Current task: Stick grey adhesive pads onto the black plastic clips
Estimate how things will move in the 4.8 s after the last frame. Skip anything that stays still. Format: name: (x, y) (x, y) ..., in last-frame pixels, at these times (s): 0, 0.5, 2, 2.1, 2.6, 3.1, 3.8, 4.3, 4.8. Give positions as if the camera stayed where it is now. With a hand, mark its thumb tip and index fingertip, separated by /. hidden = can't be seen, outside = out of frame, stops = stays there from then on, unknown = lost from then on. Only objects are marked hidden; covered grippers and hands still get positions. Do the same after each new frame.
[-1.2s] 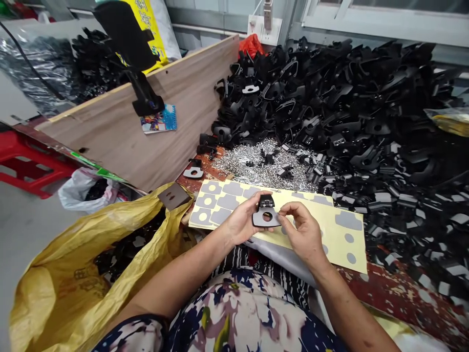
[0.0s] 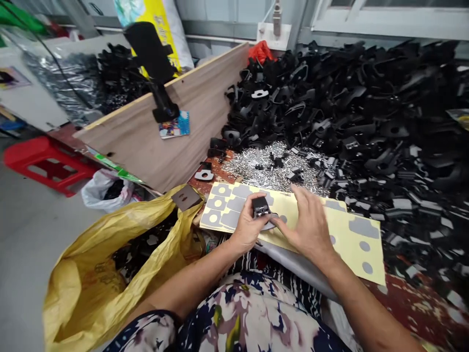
black plastic clip: (261, 208) (118, 249) hidden hidden hidden hidden hidden hidden hidden
black plastic clip: (218, 147) (214, 145) (284, 232) (293, 237) (296, 246) (295, 246) (301, 242) (293, 214) (293, 214)
grey adhesive pad with hole: hidden hidden (281, 213) (281, 213) (281, 213) (282, 201) (292, 207) (285, 225) (284, 223)
left hand: (276, 212)/(264, 197) (117, 248)/(117, 218) (279, 244)/(282, 219) (285, 244)/(295, 231) (286, 246)/(301, 230) (284, 246)/(294, 237) (297, 239)/(297, 230) (280, 199)/(283, 197) (280, 199)/(286, 198)
right hand: (271, 216)/(284, 190) (225, 160)/(223, 158) (453, 74)/(408, 77) outside (302, 219)/(293, 214) (312, 201)/(299, 191) (332, 229)/(330, 204) (301, 218)/(303, 208) (299, 216)/(301, 208)

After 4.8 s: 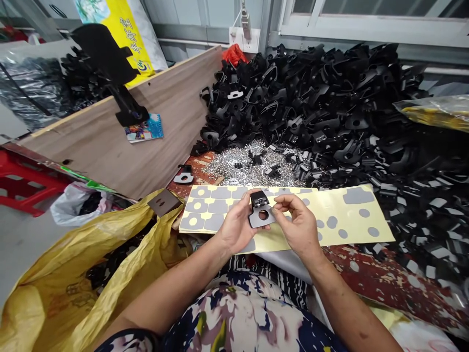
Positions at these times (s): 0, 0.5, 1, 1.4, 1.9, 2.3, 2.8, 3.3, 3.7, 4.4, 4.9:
black plastic clip: (260, 205) (259, 206) (251, 206) (243, 203) hidden hidden hidden hidden hidden hidden hidden
black plastic clip: hidden hidden hidden hidden hidden (358, 152) (255, 195) (256, 207) (256, 205) (260, 212) (260, 214)
grey adhesive pad: hidden hidden hidden hidden (236, 244) (236, 244) (236, 244) (236, 244) (223, 290) (262, 225) (261, 225)
yellow backing sheet with grey pads: (311, 219) (311, 219) (311, 219) (311, 219) (314, 227) (314, 234) stops
left hand: (251, 193)/(261, 192) (251, 194)/(259, 193) (263, 209)/(249, 196) (257, 202)/(242, 192) unknown
right hand: (273, 209)/(275, 201) (272, 208)/(275, 201) (266, 217)/(260, 208) (261, 213)/(285, 186) (261, 214)/(249, 203) (353, 157)/(362, 145) (263, 215)/(252, 212) (253, 253)/(244, 254) (249, 307)/(243, 294) (274, 223)/(279, 219) (274, 223)/(277, 221)

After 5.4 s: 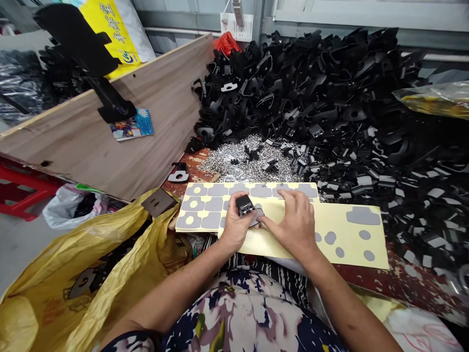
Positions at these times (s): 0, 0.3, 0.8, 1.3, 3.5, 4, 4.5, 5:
black plastic clip: (245, 207) (255, 206) (255, 205) (261, 210) hidden hidden hidden hidden
grey adhesive pad: (255, 217) (259, 220) (262, 215) (264, 222) hidden hidden hidden hidden
yellow backing sheet with grey pads: (311, 233) (311, 233) (311, 233) (311, 233) (311, 233) (301, 228) (245, 210) (231, 205)
left hand: (261, 208)/(246, 196) (262, 214)/(254, 191) (265, 211)/(258, 197) (269, 218)/(263, 200) (106, 245)/(99, 234) (198, 246)/(211, 236) (229, 228)/(237, 214) (217, 203)/(218, 198)
right hand: (263, 212)/(275, 195) (271, 210)/(267, 205) (282, 207)/(276, 206) (276, 216)/(278, 212) (280, 226)/(273, 207) (267, 236)/(264, 229) unknown

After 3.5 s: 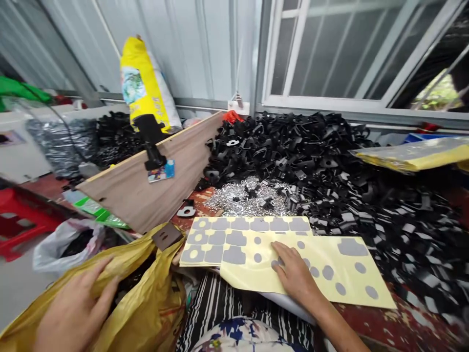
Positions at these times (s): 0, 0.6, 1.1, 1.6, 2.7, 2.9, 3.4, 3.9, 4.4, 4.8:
black plastic clip: hidden hidden hidden hidden (229, 181) (253, 186) (273, 212) (227, 221) (262, 230) (261, 230)
grey adhesive pad with hole: (234, 255) (234, 255) (234, 255) (234, 255) (234, 255) (234, 255) (234, 255) (234, 255) (234, 255) (229, 271)
yellow backing sheet with grey pads: (304, 266) (293, 259) (245, 240) (236, 236) (270, 242) (276, 241) (300, 250) stops
left hand: (131, 270)/(126, 259) (202, 278)/(214, 268) (231, 260)/(238, 246) (221, 236)/(222, 231) (244, 246)/(241, 226) (247, 244)/(244, 225) (250, 223)/(249, 211) (234, 219)/(230, 208) (266, 233)/(267, 221) (265, 232)/(266, 220)
right hand: (278, 262)/(270, 242) (266, 271)/(263, 264) unknown

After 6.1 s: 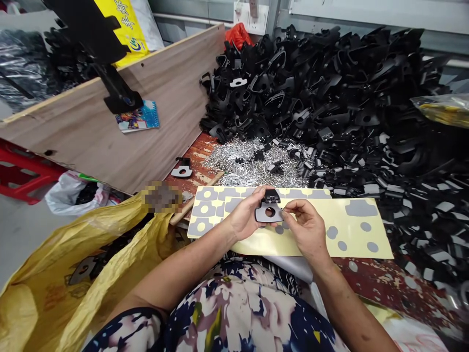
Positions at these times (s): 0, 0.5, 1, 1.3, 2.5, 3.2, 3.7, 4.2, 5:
black plastic clip: (270, 203) (270, 203) (262, 205) (257, 200) hidden hidden hidden hidden hidden
left hand: (268, 189)/(274, 191) (277, 210)/(273, 191) (270, 211)/(262, 192) (268, 204)/(257, 189) (148, 227)/(146, 215) (248, 198)/(248, 205) (252, 215)/(242, 202) (256, 220)/(248, 217) (259, 223)/(259, 223)
right hand: (282, 211)/(287, 208) (282, 212)/(283, 211) (274, 208)/(284, 195) (272, 209)/(267, 201) (263, 129)/(257, 114) (254, 206)/(238, 193) (243, 215)/(231, 210) (263, 223)/(260, 207) (272, 229)/(268, 216)

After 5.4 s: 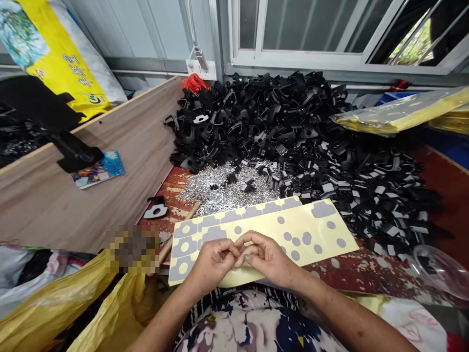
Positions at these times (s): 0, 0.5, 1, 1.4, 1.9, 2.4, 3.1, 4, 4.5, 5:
black plastic clip: hidden (231, 166) (214, 208) (196, 248) (229, 263) (204, 254) (206, 235) (202, 236) hidden hidden
grey adhesive pad with hole: (218, 232) (218, 232) hidden hidden hidden (212, 240) (219, 242) (216, 243) hidden hidden
yellow backing sheet with grey pads: (286, 240) (286, 240) (286, 240) (279, 253) (280, 251) (280, 251) (280, 251) (280, 251) (265, 249) (261, 240)
left hand: (233, 257)/(237, 262) (253, 249)/(256, 244) (221, 218)/(215, 197) (204, 251)/(203, 221) (221, 267)/(230, 246) (209, 247)/(209, 230) (191, 224)/(209, 215) (212, 234)/(201, 224) unknown
right hand: (244, 259)/(237, 250) (233, 164)/(225, 164) (220, 209)/(216, 200) (239, 245)/(230, 238) (229, 238)/(219, 232) (215, 233)/(216, 216) (223, 232)/(223, 223) (218, 240)/(219, 216) (230, 268)/(223, 248) (254, 254)/(240, 241)

